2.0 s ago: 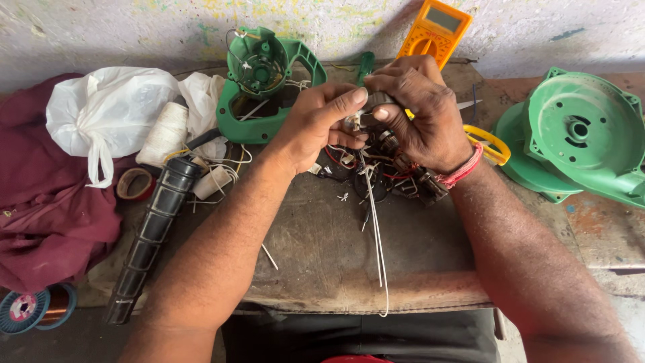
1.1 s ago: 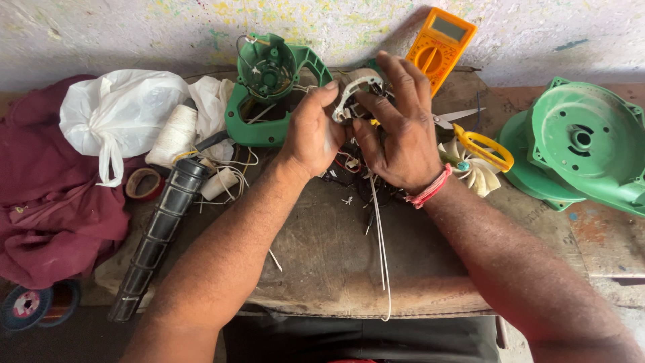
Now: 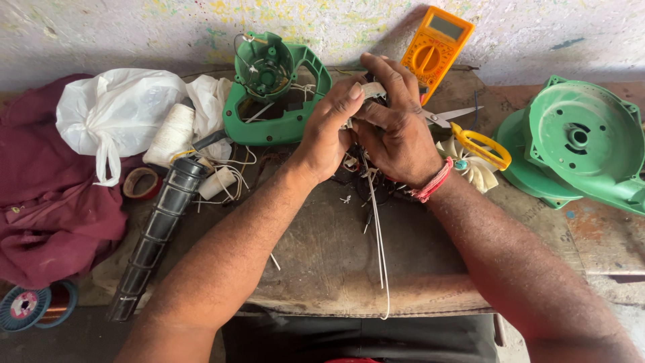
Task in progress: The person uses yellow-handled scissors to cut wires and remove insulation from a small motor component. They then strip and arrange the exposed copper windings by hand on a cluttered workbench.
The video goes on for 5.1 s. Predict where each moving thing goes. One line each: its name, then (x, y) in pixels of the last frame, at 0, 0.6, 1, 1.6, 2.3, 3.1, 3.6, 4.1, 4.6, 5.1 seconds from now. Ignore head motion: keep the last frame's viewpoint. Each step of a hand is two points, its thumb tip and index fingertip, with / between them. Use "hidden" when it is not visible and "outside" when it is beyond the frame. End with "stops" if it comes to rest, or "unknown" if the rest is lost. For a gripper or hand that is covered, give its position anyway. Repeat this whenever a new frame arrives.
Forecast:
small metal motor stator with windings: (367, 103) (360, 104) (356, 100) (345, 99) (346, 100) (351, 95) (363, 103) (374, 101) stops
left hand: (353, 91)/(373, 81) (353, 92)/(367, 92) (348, 79)/(360, 91) (330, 66)/(348, 81) (338, 75)/(345, 93) (336, 77)/(352, 91) (359, 106)/(371, 76) (358, 98)/(359, 89) (363, 99)/(367, 98) (360, 98)/(362, 100)
right hand: (353, 128)/(342, 109) (357, 124)/(351, 114) (359, 121)/(356, 114) (362, 136)/(360, 131) (352, 148)/(356, 100) (372, 116)/(384, 114) (343, 139)/(371, 69) (360, 126)/(394, 58) (365, 119)/(389, 61) (360, 121)/(389, 58)

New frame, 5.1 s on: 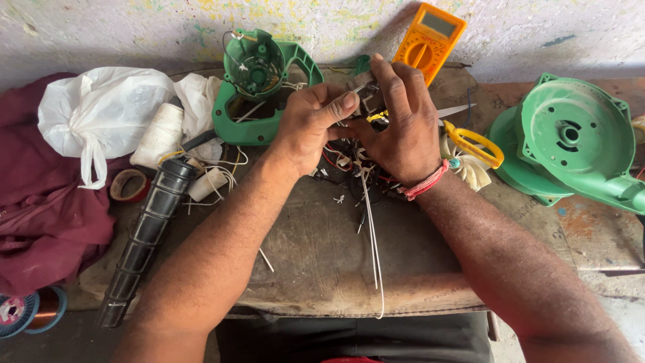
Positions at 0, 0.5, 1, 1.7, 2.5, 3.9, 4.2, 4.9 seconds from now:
small metal motor stator with windings: (363, 95) (363, 94) (337, 104) (345, 103) (331, 107) (334, 107) stops
left hand: (349, 96)/(352, 98) (353, 99)/(356, 104) (314, 76)/(349, 75) (335, 84)/(357, 77) (313, 65)/(336, 81) (319, 71)/(333, 74) (346, 92)/(343, 78) (349, 88)/(333, 55)
right hand: (349, 119)/(378, 56) (348, 128)/(380, 57) (350, 133)/(358, 108) (334, 138)/(326, 120) (352, 129)/(353, 122) (380, 123)/(369, 113) (381, 98)/(370, 115) (372, 118)/(366, 131)

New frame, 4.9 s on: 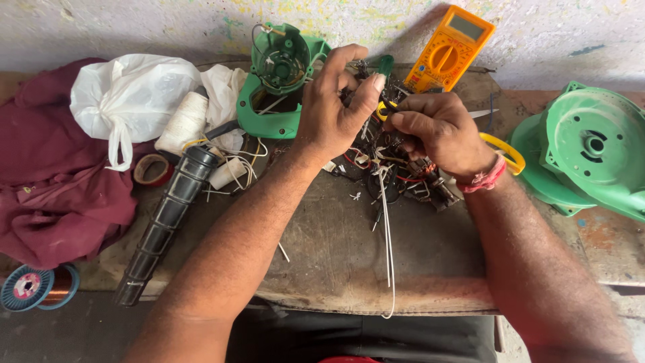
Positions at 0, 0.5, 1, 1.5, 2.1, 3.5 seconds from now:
left hand: (378, 84)/(363, 50) (370, 80)/(360, 80) (371, 75)/(364, 84) (360, 68)/(367, 77) (381, 82)/(364, 75) (357, 75)/(349, 94)
right hand: (397, 115)/(390, 129) (393, 128)/(392, 114) (390, 126)/(384, 106) (393, 118)/(383, 100) (396, 108)/(390, 111) (376, 122)/(374, 125)

